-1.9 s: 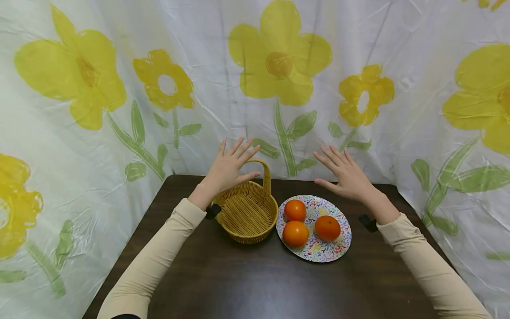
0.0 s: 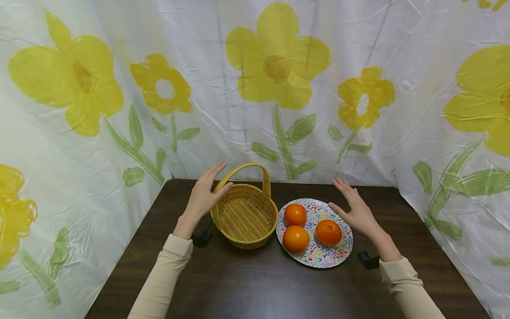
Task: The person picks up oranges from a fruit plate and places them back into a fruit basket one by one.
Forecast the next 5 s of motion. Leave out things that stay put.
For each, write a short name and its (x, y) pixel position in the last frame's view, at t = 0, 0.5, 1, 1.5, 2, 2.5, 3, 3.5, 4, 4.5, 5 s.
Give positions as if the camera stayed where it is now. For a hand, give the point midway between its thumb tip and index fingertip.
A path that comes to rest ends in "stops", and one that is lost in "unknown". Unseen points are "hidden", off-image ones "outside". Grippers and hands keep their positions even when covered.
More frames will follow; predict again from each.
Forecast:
orange: (328, 233) (328, 233) (328, 233) (328, 233) (328, 233) (328, 233) (328, 233) (327, 232) (325, 221) (318, 212) (309, 208)
left hand: (225, 175) (222, 182) (220, 190) (220, 201) (217, 211) (218, 217) stops
right hand: (329, 193) (328, 199) (328, 205) (327, 211) (326, 218) (326, 226) (325, 229) (323, 229) (321, 218) (314, 210) (305, 205)

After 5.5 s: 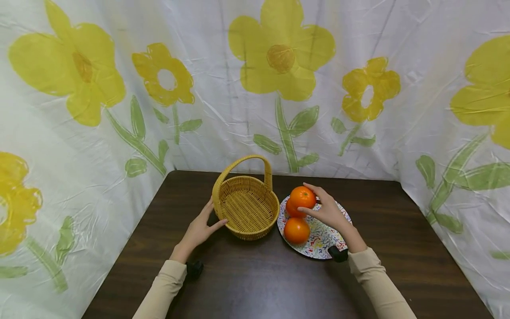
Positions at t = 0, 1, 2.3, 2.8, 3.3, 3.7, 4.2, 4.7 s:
orange: (303, 199) (288, 197) (269, 197) (263, 200) (258, 200) stops
right hand: (298, 196) (283, 195) (262, 195) (255, 197) (252, 197) (250, 199) stops

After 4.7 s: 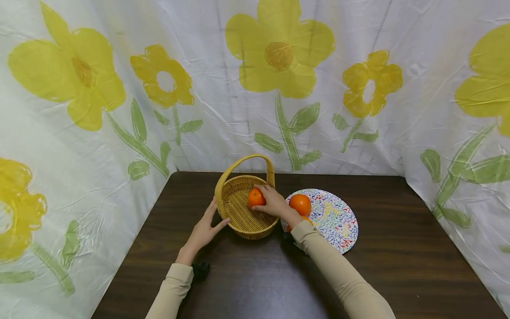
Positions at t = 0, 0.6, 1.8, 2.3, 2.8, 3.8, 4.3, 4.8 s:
right hand: (250, 197) (250, 195) (258, 194) (267, 192) (275, 194) (288, 206) (295, 213) (298, 219)

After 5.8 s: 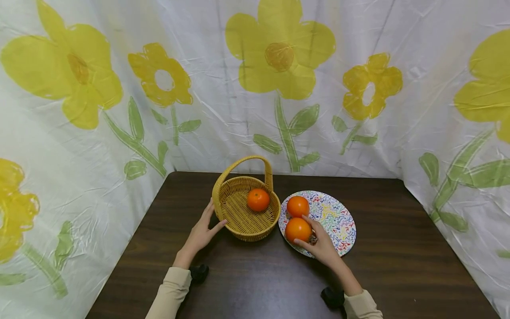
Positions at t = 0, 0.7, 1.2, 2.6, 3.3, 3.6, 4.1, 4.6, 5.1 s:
orange: (298, 231) (297, 231) (296, 230) (290, 218) (285, 213) (281, 211) (277, 210) (273, 208) (268, 208)
right hand: (296, 229) (295, 229) (293, 227) (287, 216) (282, 211) (278, 209) (272, 207) (267, 205) (262, 205)

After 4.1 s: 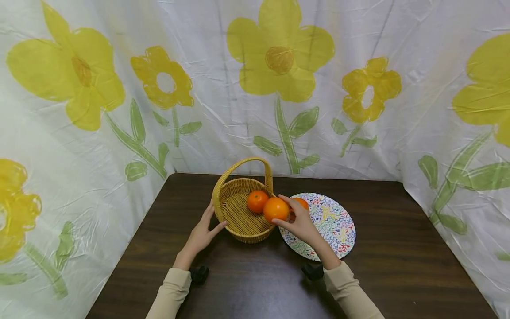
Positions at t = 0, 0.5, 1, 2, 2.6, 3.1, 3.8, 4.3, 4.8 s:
orange: (277, 211) (273, 209) (268, 209) (258, 211) (255, 211) (250, 212) (246, 212) (243, 213) (241, 216)
right hand: (272, 209) (267, 206) (262, 206) (254, 209) (248, 209) (244, 210) (240, 210) (237, 212) (234, 214)

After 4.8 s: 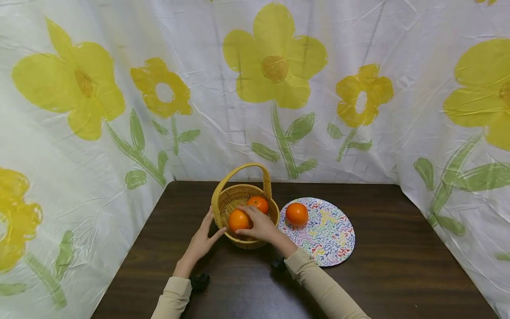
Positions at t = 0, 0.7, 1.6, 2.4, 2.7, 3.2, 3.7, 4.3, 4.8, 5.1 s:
right hand: (233, 219) (231, 220) (230, 222) (234, 223) (238, 223) (241, 224) (246, 224) (252, 223) (258, 220) (262, 219)

